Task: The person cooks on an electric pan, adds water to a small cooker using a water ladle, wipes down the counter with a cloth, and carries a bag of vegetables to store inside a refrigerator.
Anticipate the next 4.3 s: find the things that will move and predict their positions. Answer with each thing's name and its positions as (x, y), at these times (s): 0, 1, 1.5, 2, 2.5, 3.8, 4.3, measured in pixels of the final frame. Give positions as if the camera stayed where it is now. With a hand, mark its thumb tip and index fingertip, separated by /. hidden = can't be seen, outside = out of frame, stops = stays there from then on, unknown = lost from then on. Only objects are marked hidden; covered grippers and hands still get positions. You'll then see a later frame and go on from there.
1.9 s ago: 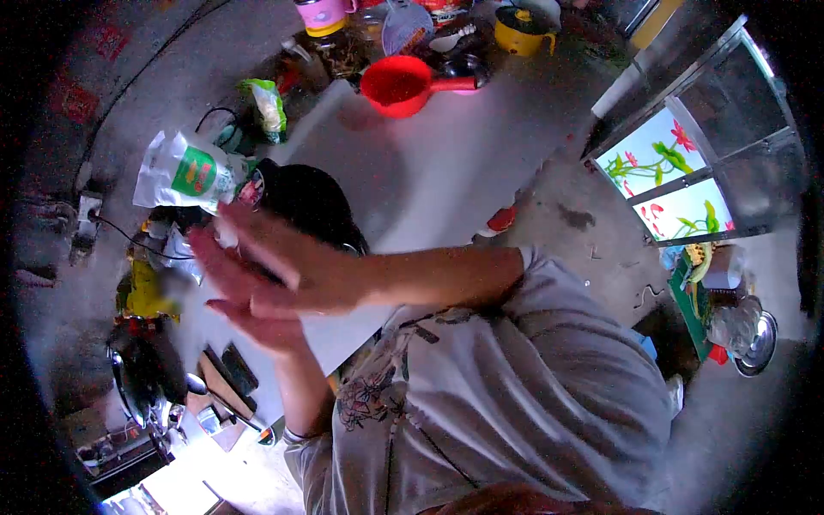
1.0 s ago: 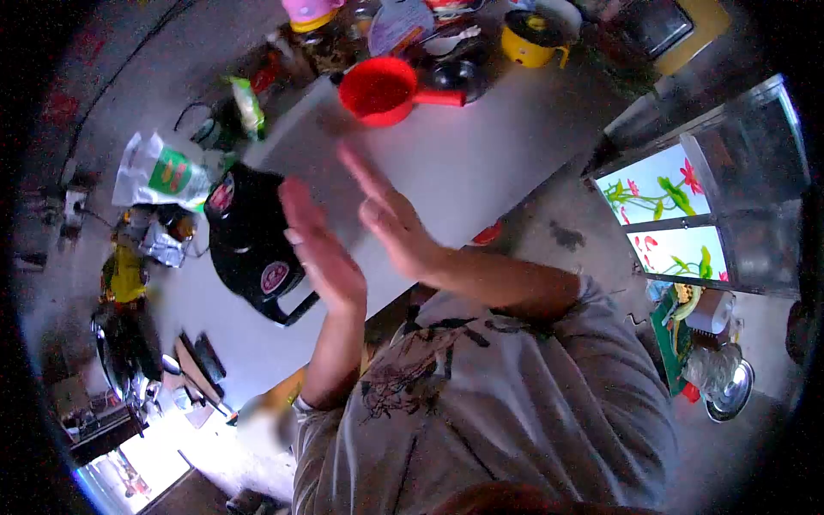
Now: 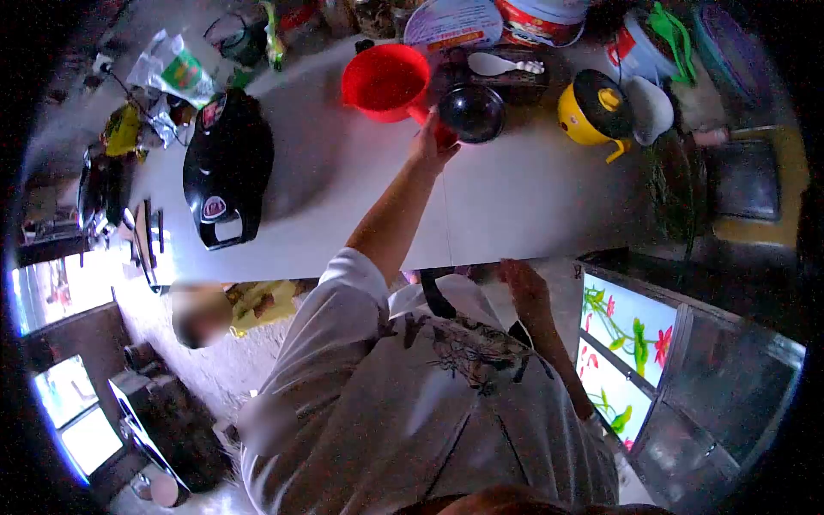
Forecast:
red plastic water ladle: (389, 84) (238, 387) (208, 441) (147, 415) (106, 363) (76, 251) (77, 231)
left hand: (433, 110)/(441, 119) (290, 429)/(292, 417) (237, 458)/(241, 455) (163, 428)/(167, 427) (116, 381)/(119, 380) (77, 262)/(79, 260) (78, 243)/(81, 241)
right hand: (508, 272)/(502, 260) (308, 379)/(307, 376) (227, 423)/(230, 426) (147, 404)/(150, 404) (102, 353)/(102, 350) (73, 229)/(74, 224) (77, 218)/(75, 213)

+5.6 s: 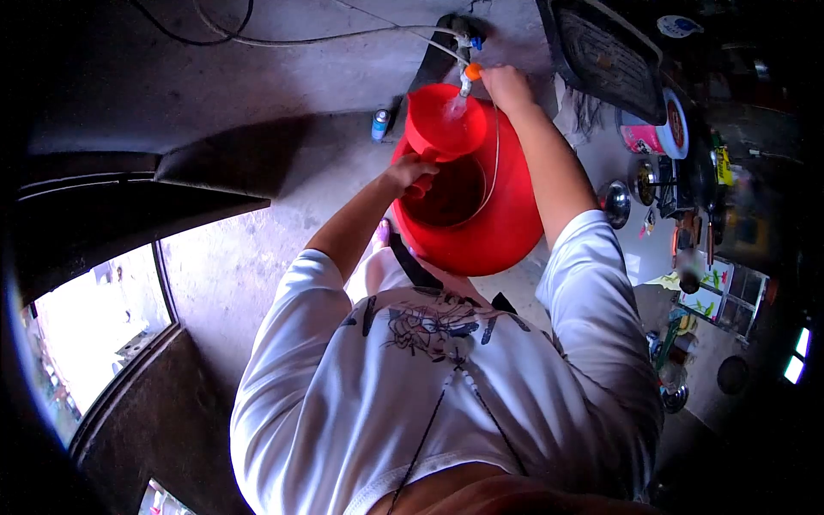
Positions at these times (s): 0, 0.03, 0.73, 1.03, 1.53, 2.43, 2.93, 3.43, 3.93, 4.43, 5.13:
red plastic water ladle: (445, 125) (445, 125) (441, 124) (441, 123) (442, 137) (588, 379) (631, 398) (669, 384) (691, 351) (702, 329) (719, 293)
left hand: (437, 166)/(432, 166) (437, 167)/(432, 166) (432, 165)/(433, 165) (432, 164)/(433, 164) (424, 188)/(425, 182) (562, 402)/(559, 395) (625, 400)/(620, 393) (660, 390)/(656, 384) (680, 363)/(678, 357) (696, 342)/(694, 338) (715, 303)/(714, 300)
right hand: (478, 71)/(487, 75) (477, 72)/(487, 76) (476, 74)/(484, 71) (474, 74)/(484, 72) (488, 114)/(485, 115) (590, 410)/(596, 406) (629, 419)/(632, 420) (655, 400)/(654, 399) (678, 370)/(677, 368) (688, 348)/(687, 346) (708, 320)/(707, 319)

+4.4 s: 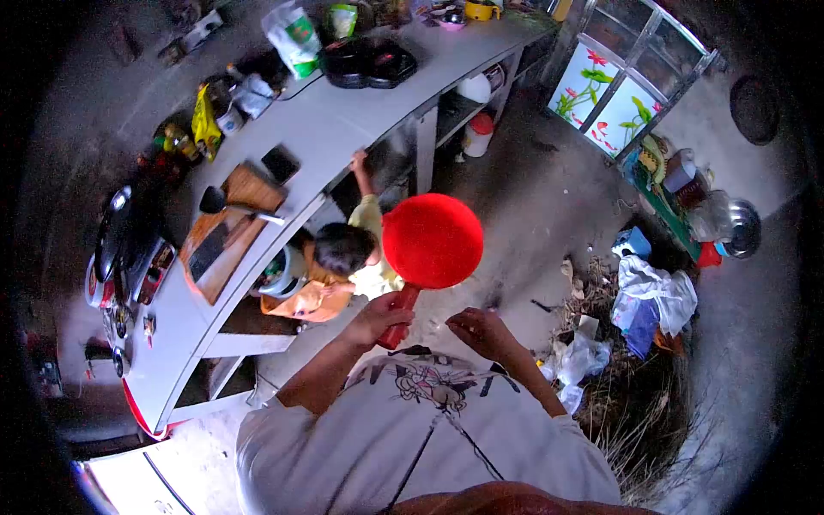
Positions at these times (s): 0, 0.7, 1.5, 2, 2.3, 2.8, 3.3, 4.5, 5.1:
red plastic water ladle: (431, 242) (513, 92) (497, 40) (485, 26) (478, 25) (475, 35) (480, 25) stops
black power plug with cord: hidden hidden hidden hidden hidden outside outside (518, 11) (512, 21)
left hand: (413, 311)/(411, 304) (525, 107)/(521, 108) (515, 46)/(512, 48) (506, 29)/(504, 32) (500, 24)/(498, 29) (498, 31)/(495, 36) (497, 18)/(497, 23) (496, 13)/(497, 18) (502, 19)/(502, 21)
right hand: (457, 327)/(455, 321) (578, 140)/(575, 140) (559, 53)/(556, 53) (532, 14)/(529, 14) outside outside outside (520, 4)/(513, 1) outside

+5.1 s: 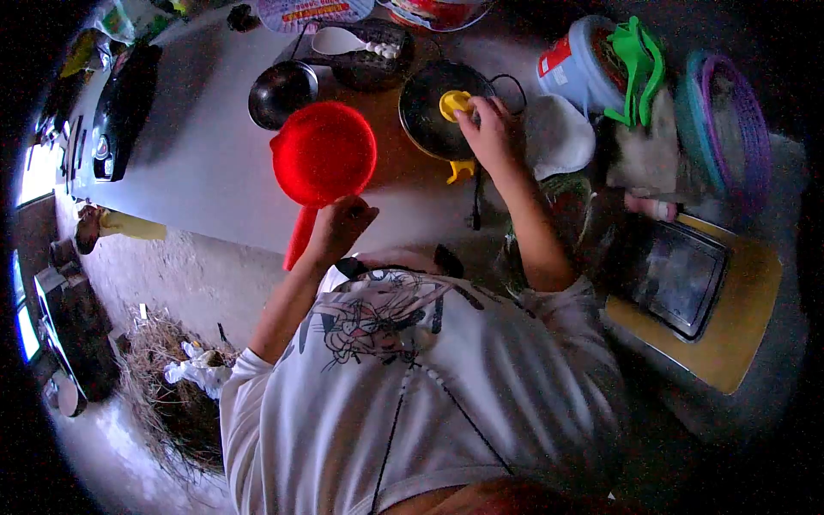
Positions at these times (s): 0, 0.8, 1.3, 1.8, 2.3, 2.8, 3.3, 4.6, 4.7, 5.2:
glass lid with yellow knob: (449, 108) (499, 82) (467, 105) (441, 182) (418, 228) hidden hidden hidden hidden hidden
left hand: (369, 212)/(364, 213) (310, 220)/(306, 220) (304, 246)/(286, 225) (311, 238)/(304, 226) (312, 243)/(290, 223) (267, 307)/(258, 284) (148, 379)/(156, 366) (51, 284)/(51, 281) (47, 280)/(48, 278) (37, 258)/(39, 262)
right hand: (461, 110)/(472, 101) (518, 81)/(512, 87) (482, 103)/(494, 100) (461, 179)/(471, 168) (417, 219)/(423, 209) (321, 253)/(335, 243) (148, 404)/(135, 390) (32, 274)/(37, 283) unknown

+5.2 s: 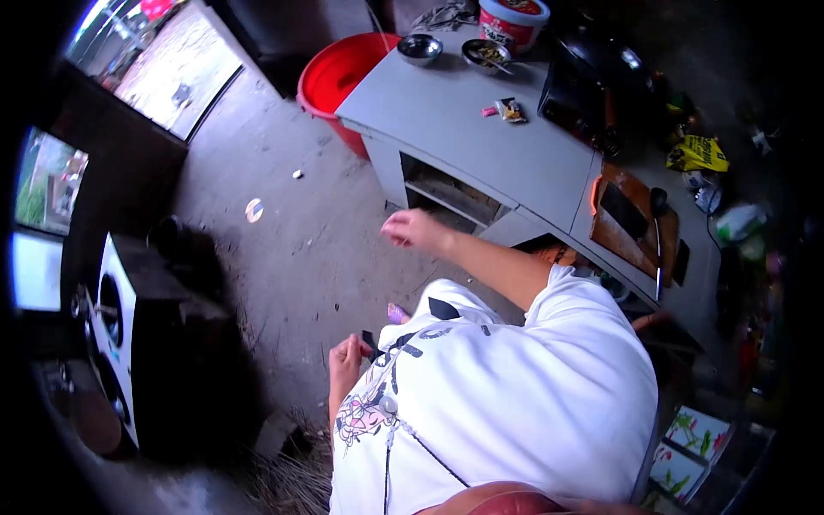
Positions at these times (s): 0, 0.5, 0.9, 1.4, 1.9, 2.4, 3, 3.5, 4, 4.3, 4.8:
long metal spoon: (496, 62) (496, 62) (494, 54) (499, 32) (494, 395) (493, 504) (629, 500) (678, 486) (712, 461) (733, 425) (761, 363)
left hand: (355, 324)/(365, 341) (316, 174)/(321, 194) (331, 123)/(330, 138) (355, 137)/(350, 148) (397, 256)/(399, 255) (483, 422)/(483, 411) (627, 477)/(624, 469) (668, 457)/(664, 455) (715, 434)/(709, 434) (724, 424)/(720, 430) (733, 395)/(729, 396)
right hand: (392, 214)/(391, 219) (498, 68)/(503, 66) (503, 66)/(508, 65) (498, 56)/(497, 57) (456, 417)/(461, 411) (474, 513)/(473, 510) outside (669, 492)/(667, 491) (706, 467)/(705, 466) (727, 434)/(727, 432) (762, 367)/(761, 366)

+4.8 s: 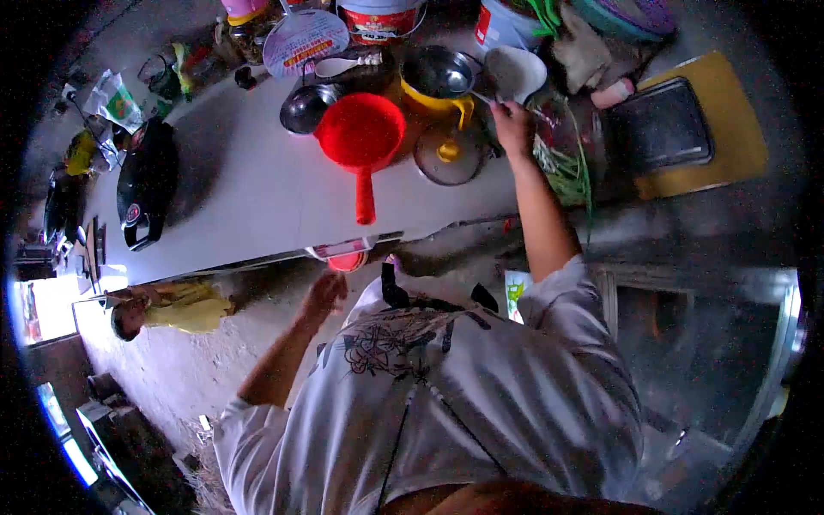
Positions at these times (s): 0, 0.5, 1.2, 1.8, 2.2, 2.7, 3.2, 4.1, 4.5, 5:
long metal spoon: (476, 94) (465, 75) (459, 91) (453, 80) (398, 123) (419, 70) (449, 69) (450, 88) (413, 115) (392, 94)
white egg: hidden (428, 83) (433, 91) (425, 78) (368, 127) hidden hidden hidden hidden hidden
white egg: hidden (435, 61) (435, 61) hidden hidden hidden (442, 69) (419, 84) (381, 120) hidden
left hand: (338, 274)/(343, 280) (377, 181)/(365, 179) (387, 176)/(377, 176) (381, 168)/(377, 174) (375, 167)/(379, 177) (366, 171)/(380, 181) stops
right hand: (493, 99)/(499, 101) (479, 73)/(482, 75) (481, 86)/(479, 87) (483, 76)/(481, 83) (424, 115)/(424, 124) (434, 72)/(432, 68) (454, 70)/(453, 68) (480, 86)/(477, 90) (443, 105)/(440, 113) (423, 93)/(420, 89)

